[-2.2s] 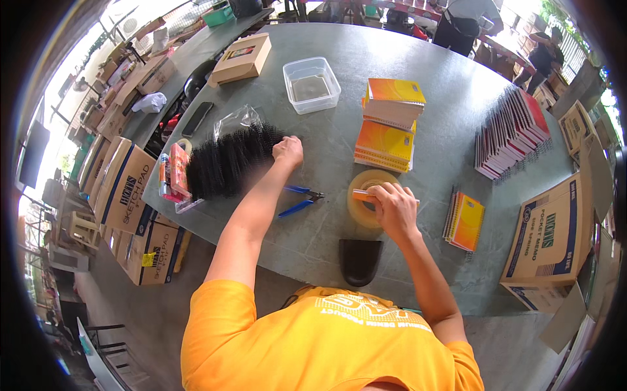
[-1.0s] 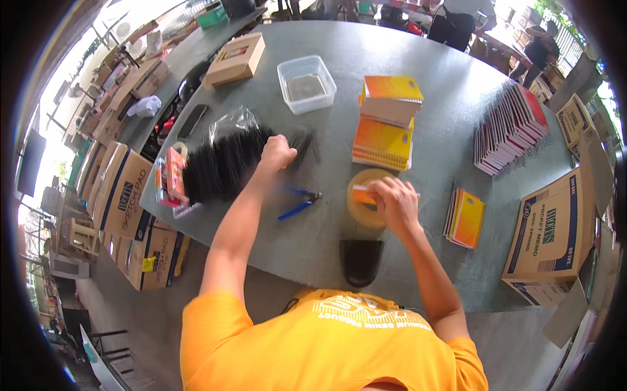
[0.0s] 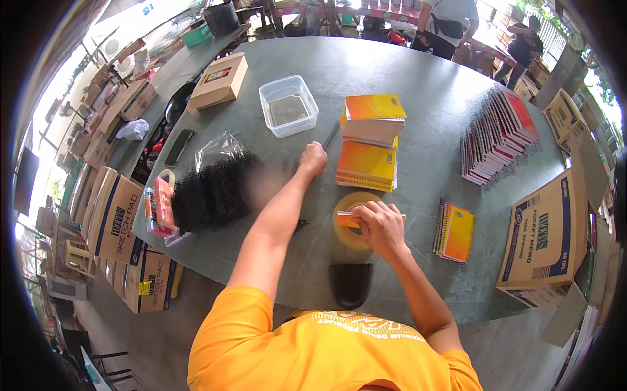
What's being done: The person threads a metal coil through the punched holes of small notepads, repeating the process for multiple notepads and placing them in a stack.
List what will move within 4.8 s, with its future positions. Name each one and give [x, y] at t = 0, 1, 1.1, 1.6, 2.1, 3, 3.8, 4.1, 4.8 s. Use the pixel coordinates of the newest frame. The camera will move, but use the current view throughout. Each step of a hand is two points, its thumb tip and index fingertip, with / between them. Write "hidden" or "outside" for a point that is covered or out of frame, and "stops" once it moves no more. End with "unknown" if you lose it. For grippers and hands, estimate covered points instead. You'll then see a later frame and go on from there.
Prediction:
black rubber pad: [350, 284] [350, 284] [350, 284] [350, 284] [350, 284] [331, 203] [360, 213] [368, 225] [364, 277]
black spiral coil: [330, 137] [318, 214] [318, 215] [319, 217] [318, 214] [345, 214] [378, 218] [387, 225] [377, 225]
left hand: [323, 148]/[315, 150] [326, 219]/[329, 213] [330, 217]/[333, 212] [335, 209]/[334, 204] [329, 215]/[326, 206] [326, 219]/[338, 197] [351, 219]/[365, 198] [355, 214]/[367, 193] [370, 227]/[373, 221]
right hand: [358, 219]/[356, 214] [351, 216]/[352, 209] [350, 216]/[350, 209] [349, 215]/[348, 212] [347, 213]/[349, 205] [381, 226]/[377, 216] [379, 230]/[375, 217] [374, 230]/[372, 216] [379, 228]/[381, 219]

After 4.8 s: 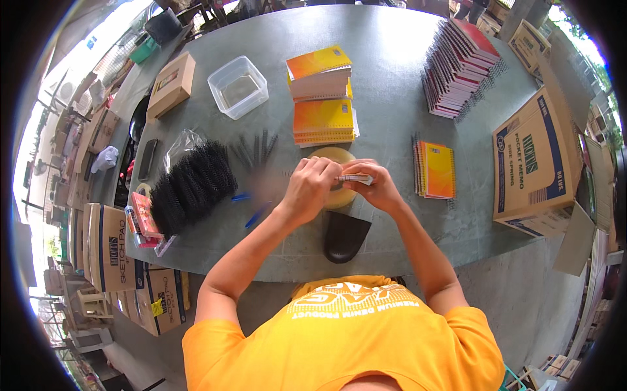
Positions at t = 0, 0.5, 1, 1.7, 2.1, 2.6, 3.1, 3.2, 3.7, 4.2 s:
black spiral coil: [339, 178] [338, 173] [341, 173] [338, 171] [339, 167] [342, 173] [343, 171] [343, 171] [328, 170] [330, 174]
left hand: [335, 183]/[335, 175] [337, 186]/[335, 173] [342, 180]/[333, 174] [335, 176]/[331, 163] [337, 174]/[333, 159] [344, 178]/[337, 162] [352, 176]/[344, 166] [354, 178]/[347, 167] [367, 185]/[365, 174] [363, 182]/[366, 174]
right hand: [346, 181]/[346, 172] [352, 178]/[347, 172] [351, 181]/[348, 173] [348, 177]/[344, 168] [353, 171]/[348, 163] [355, 176]/[349, 166] [359, 180]/[355, 173] [358, 182]/[354, 178] [363, 184]/[356, 183] [359, 187]/[354, 183]

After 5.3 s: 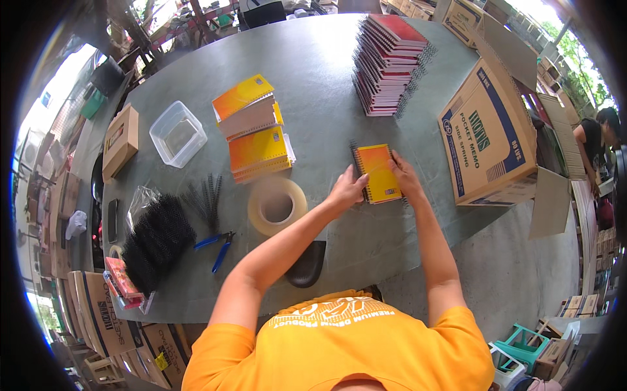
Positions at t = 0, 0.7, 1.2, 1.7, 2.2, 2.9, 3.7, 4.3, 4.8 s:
yellow-orange notepad: [257, 149] [255, 151] [276, 198] [274, 207] [279, 203] [277, 196] stops
black spiral coil: hidden hidden hidden hidden hidden hidden hidden [238, 189] [190, 212]
small bunch of black coils: [204, 198] [204, 198] [204, 198] [204, 198] [204, 198] [204, 198] [187, 207] [195, 203] [195, 203]
left hand: [368, 178]/[350, 169] [251, 174]/[247, 159] [258, 207]/[256, 198] [270, 218]/[264, 207] [238, 212]/[233, 210] [205, 208]/[200, 213] [218, 217]/[210, 219] [243, 209]/[231, 217] [180, 199]/[185, 190]
right hand: [388, 162]/[392, 152] [368, 156]/[368, 143] [292, 196]/[290, 185] [282, 211]/[279, 189] [271, 209]/[267, 206] [261, 199]/[259, 195] [255, 203]/[257, 200] stops

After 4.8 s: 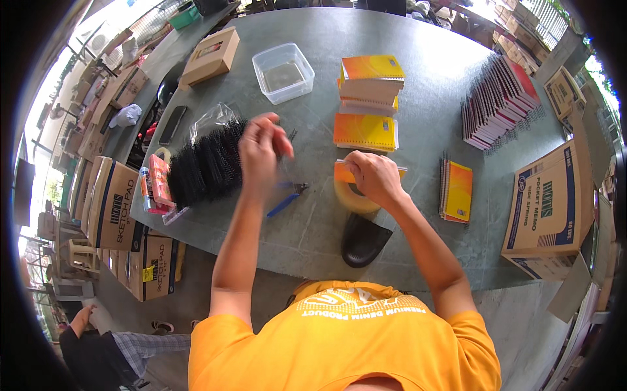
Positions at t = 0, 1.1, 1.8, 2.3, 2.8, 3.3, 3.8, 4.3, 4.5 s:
black rubber pad: [364, 240] [364, 240] [364, 240] [368, 245] [320, 165] [337, 171] [363, 195] [377, 201] [373, 218]
black spiral coil: [279, 147] [325, 165] [319, 166] [323, 164] [330, 161] [350, 171] [368, 175] [369, 177] [364, 177]
left hand: [276, 130]/[284, 124] [333, 162]/[333, 156] [330, 170]/[326, 161] [358, 237]/[353, 215] [315, 180]/[325, 157] [324, 178]/[338, 154] [346, 185]/[361, 167] [364, 187]/[383, 171] [365, 212]/[378, 196]
right hand: [349, 166]/[350, 166] [355, 177]/[350, 166] [345, 170]/[347, 160] [381, 181]/[381, 168] [371, 182]/[367, 169] [376, 186]/[372, 174] stops

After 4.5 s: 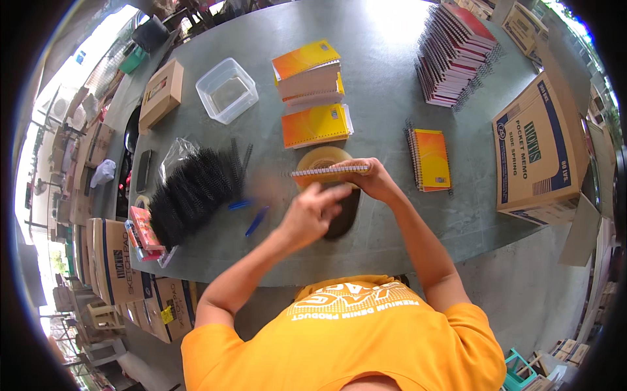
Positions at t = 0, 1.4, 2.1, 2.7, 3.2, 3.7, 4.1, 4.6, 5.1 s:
yellow-orange notepad: [331, 176] [331, 179] [432, 163] hidden hidden hidden hidden hidden hidden
yellow-orange notepad: [315, 124] [315, 124] [315, 124] [315, 124] [315, 124] [315, 124] [315, 124] [316, 121] [335, 160]
black rubber pad: [342, 213] [338, 229] stops
stack of spiral-bound yellow notepads: [430, 160] [430, 160] [430, 160] [470, 251] [457, 266] [459, 247] [439, 164] stops
black spiral coil: [327, 172] [327, 174] [414, 162] hidden hidden hidden hidden hidden hidden
left hand: [335, 208]/[343, 188] [363, 173]/[364, 163] [403, 178]/[397, 157] [460, 255]/[468, 236] [427, 271]/[451, 237] [435, 261]/[439, 235] [369, 162]/[366, 154] [309, 145]/[309, 128] [260, 158]/[256, 157]
right hand: [340, 176]/[332, 169] [353, 176]/[351, 167] [438, 152]/[446, 143] [474, 251]/[477, 239] [436, 275]/[465, 261] [449, 244]/[462, 235] [431, 152]/[443, 157] [426, 148]/[446, 126] [342, 164]/[334, 158]

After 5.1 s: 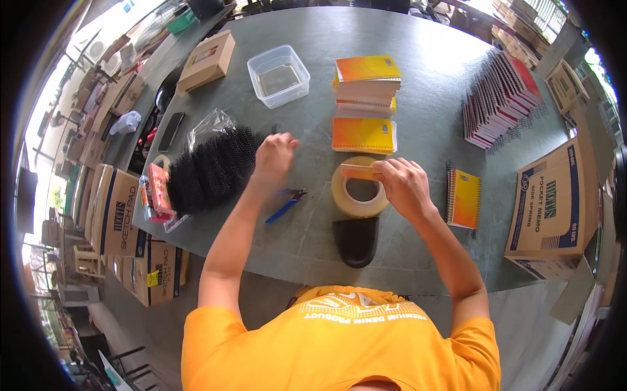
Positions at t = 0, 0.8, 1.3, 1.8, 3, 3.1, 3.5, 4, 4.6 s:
yellow-orange notepad: [374, 172] [368, 169] [371, 172] [369, 176] [366, 178] [366, 176] [358, 179] [372, 174] [371, 179]
black rubber pad: [356, 241] [356, 241] [356, 241] [356, 241] [356, 241] [356, 241] [356, 241] [325, 179] [327, 165]
black spiral coil: hidden [286, 148] [306, 223] [311, 182] [317, 170] [319, 168] [309, 174] [329, 169] [345, 174]
left hand: [300, 150]/[295, 148] [282, 158]/[274, 156] [336, 183]/[338, 169] [328, 182]/[326, 172] [325, 170]/[323, 156] [324, 174]/[322, 164] [349, 235]/[341, 221] [306, 184]/[308, 157] [324, 179]/[336, 156]
right hand: [380, 177]/[375, 170] [365, 171]/[362, 152] [355, 166]/[353, 161] [354, 171]/[350, 164] [336, 171]/[337, 160] [336, 170]/[338, 159] [357, 176]/[359, 166] [373, 179]/[369, 169] [373, 182]/[368, 173]

